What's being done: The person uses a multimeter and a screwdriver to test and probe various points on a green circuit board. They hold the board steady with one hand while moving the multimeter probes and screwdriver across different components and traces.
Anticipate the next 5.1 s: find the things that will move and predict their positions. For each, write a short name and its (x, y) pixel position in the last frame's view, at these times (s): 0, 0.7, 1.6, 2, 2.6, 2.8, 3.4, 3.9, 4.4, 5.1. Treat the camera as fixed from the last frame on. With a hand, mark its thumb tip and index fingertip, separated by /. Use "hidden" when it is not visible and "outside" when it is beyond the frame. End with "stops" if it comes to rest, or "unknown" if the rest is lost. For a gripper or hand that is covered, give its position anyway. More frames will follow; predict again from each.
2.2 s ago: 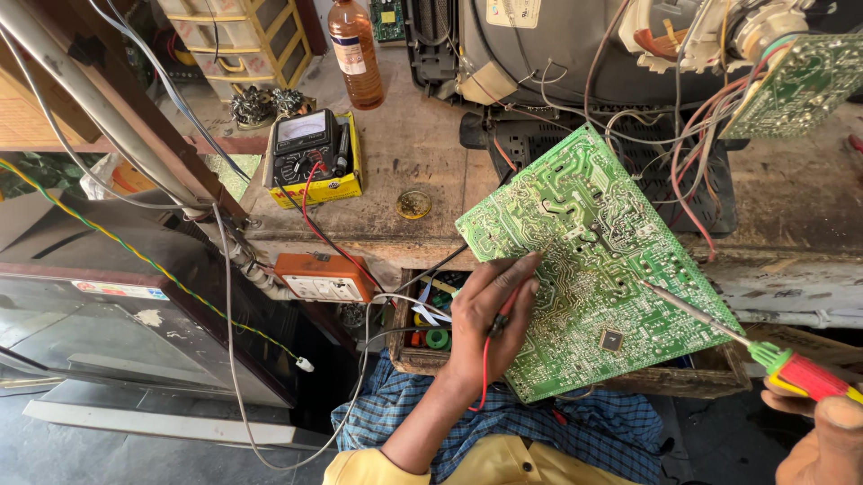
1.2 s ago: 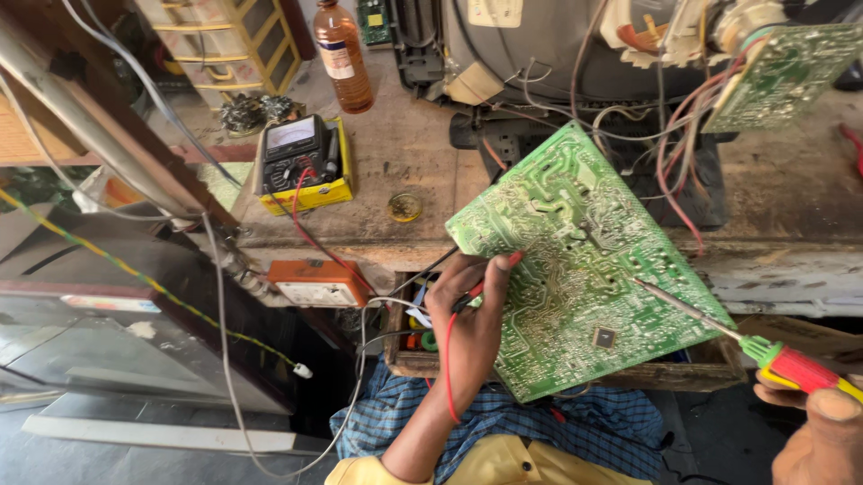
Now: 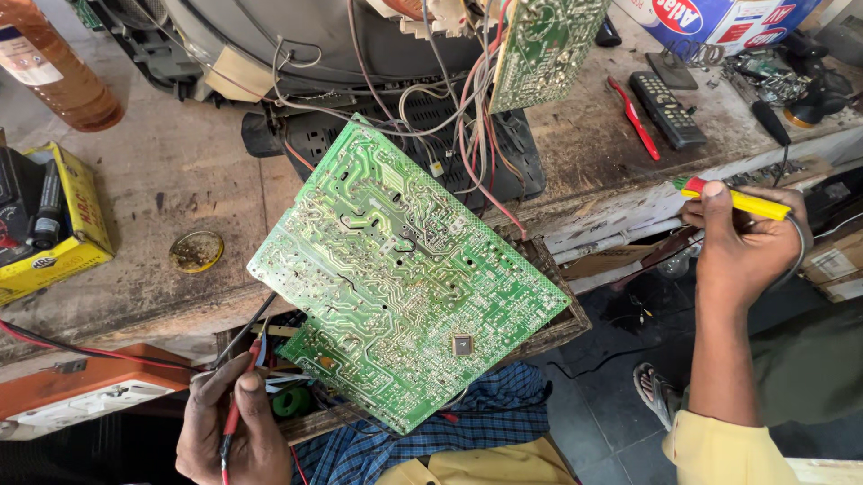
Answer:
yellow and red soldering iron: (699, 189) (712, 189) (517, 280) (510, 264) (505, 255) (501, 258) (509, 256) (508, 256) (508, 258) (502, 278)
red multimeter probe: (240, 391) (236, 401) (227, 408) (230, 407) (227, 412) stops
left hand: (246, 369)/(243, 355) (247, 373)/(238, 358) (246, 381)/(225, 371) (250, 383)/(230, 373) (245, 386)/(225, 378) stops
right hand: (715, 195)/(740, 200) (741, 210)/(750, 211) (536, 292)/(564, 283) (528, 271)/(549, 269) (520, 258)/(539, 259) (518, 262)/(541, 261) (529, 257)/(548, 262) (526, 256)/(546, 262) (531, 253)/(544, 265) (528, 275)/(524, 281)

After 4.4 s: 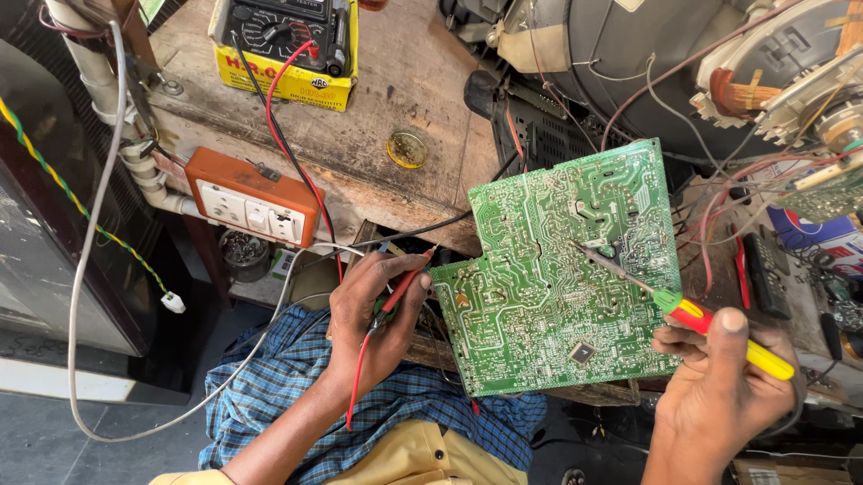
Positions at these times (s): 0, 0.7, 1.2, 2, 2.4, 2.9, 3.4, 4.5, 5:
yellow and red soldering iron: (690, 315) (678, 326) (669, 331) stops
right hand: (730, 322)/(716, 337) (716, 336)/(694, 339) (708, 343)/(682, 347) (710, 342)/(681, 348) (708, 340)/(681, 346) (710, 338)/(684, 344) stops

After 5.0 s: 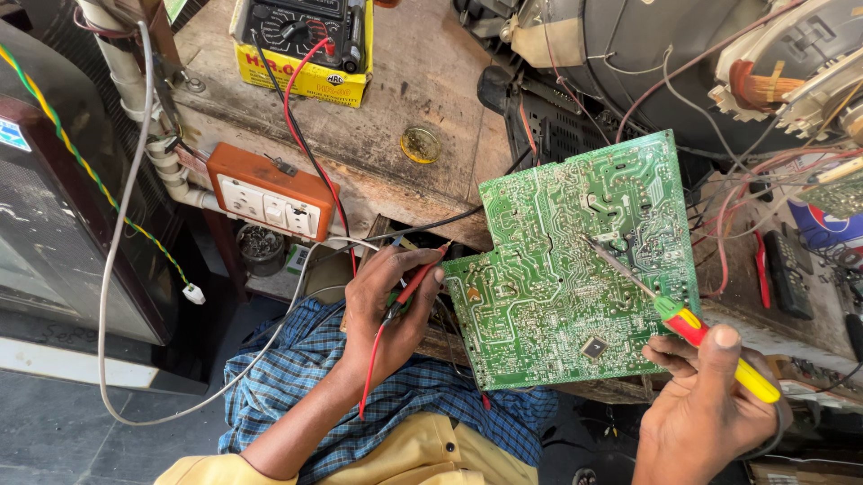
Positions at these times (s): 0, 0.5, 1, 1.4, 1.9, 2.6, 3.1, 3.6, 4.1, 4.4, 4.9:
yellow and red soldering iron: (685, 325) (686, 326) (684, 325) (685, 326) (686, 327) (686, 330) (667, 339) (638, 351) (655, 352) (647, 348) (640, 350)
right hand: (723, 335)/(704, 340) (722, 337)/(696, 342) (721, 337)/(696, 338) (721, 336)/(697, 344) (724, 339)/(698, 343) (722, 343)/(691, 343) (670, 341)/(675, 326) (624, 371)/(675, 366) (650, 368)/(690, 368) (636, 364)/(686, 354) (625, 364)/(676, 357)

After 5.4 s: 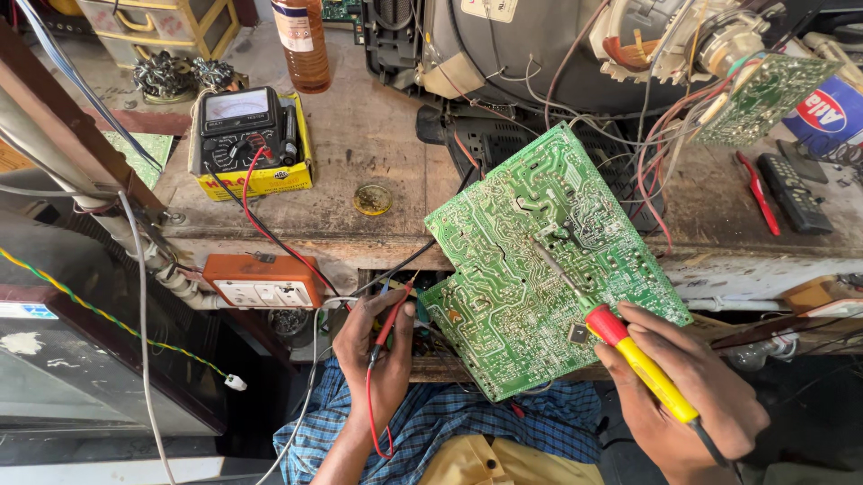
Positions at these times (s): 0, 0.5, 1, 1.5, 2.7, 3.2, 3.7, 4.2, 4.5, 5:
yellow and red soldering iron: (607, 326) (597, 325) (604, 323) (608, 322) (787, 332) (812, 347) (799, 354) (789, 360) (785, 359) (752, 363)
right hand: (604, 342)/(638, 321) (595, 340)/(627, 324) (601, 339)/(633, 320) (606, 338)/(638, 320) (794, 364)/(781, 344) (839, 383)/(803, 367) (823, 390)/(797, 362) (792, 371)/(792, 340) (798, 395)/(795, 380) (762, 401)/(781, 395)

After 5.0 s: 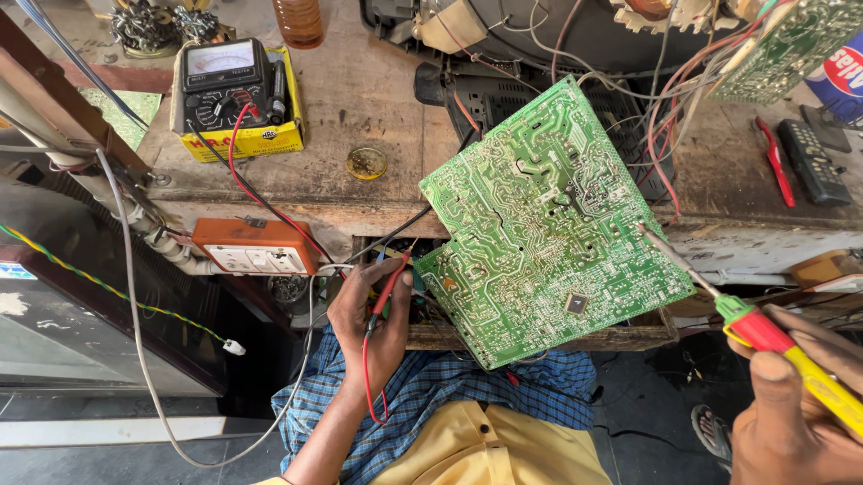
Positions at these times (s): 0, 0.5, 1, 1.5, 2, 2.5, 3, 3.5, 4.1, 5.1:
yellow and red soldering iron: (758, 331) (742, 331) (737, 331) (717, 329) (676, 326) (661, 331) (690, 312) (697, 296) (695, 299) (692, 302)
right hand: (765, 370)/(785, 363) (743, 361)/(763, 359) (740, 358)/(767, 358) (724, 352)/(752, 355) (685, 348)/(711, 349) (658, 357)/(695, 354) (705, 322)/(715, 304) (731, 303)/(722, 310) (732, 302)/(707, 315) (727, 309)/(702, 323)

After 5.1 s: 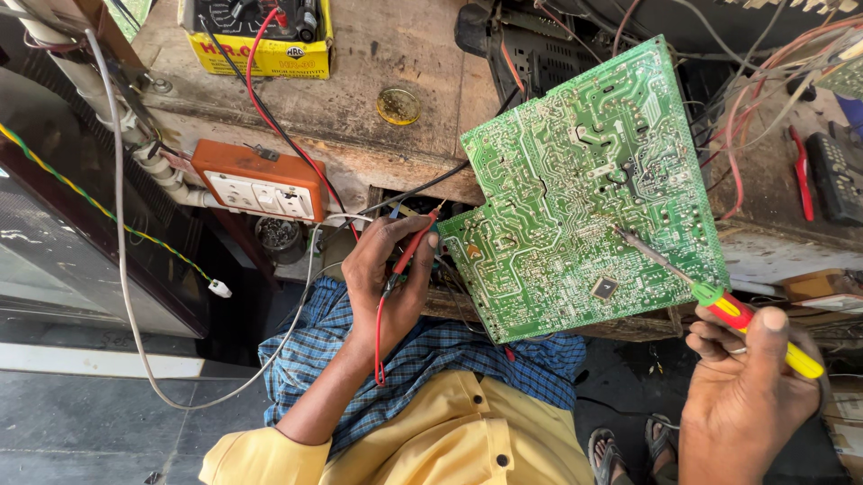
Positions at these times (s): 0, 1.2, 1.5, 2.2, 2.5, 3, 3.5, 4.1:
yellow and red soldering iron: (729, 311) (684, 343) (674, 344) (677, 347) (680, 348) (678, 348) (751, 352) (769, 329)
right hand: (769, 323)/(735, 333) (686, 374)/(719, 374) (673, 362)/(705, 359) (676, 359)/(714, 349) (680, 359)/(721, 348) (677, 361)/(719, 352) (766, 375)/(784, 377) (809, 341)/(794, 353)

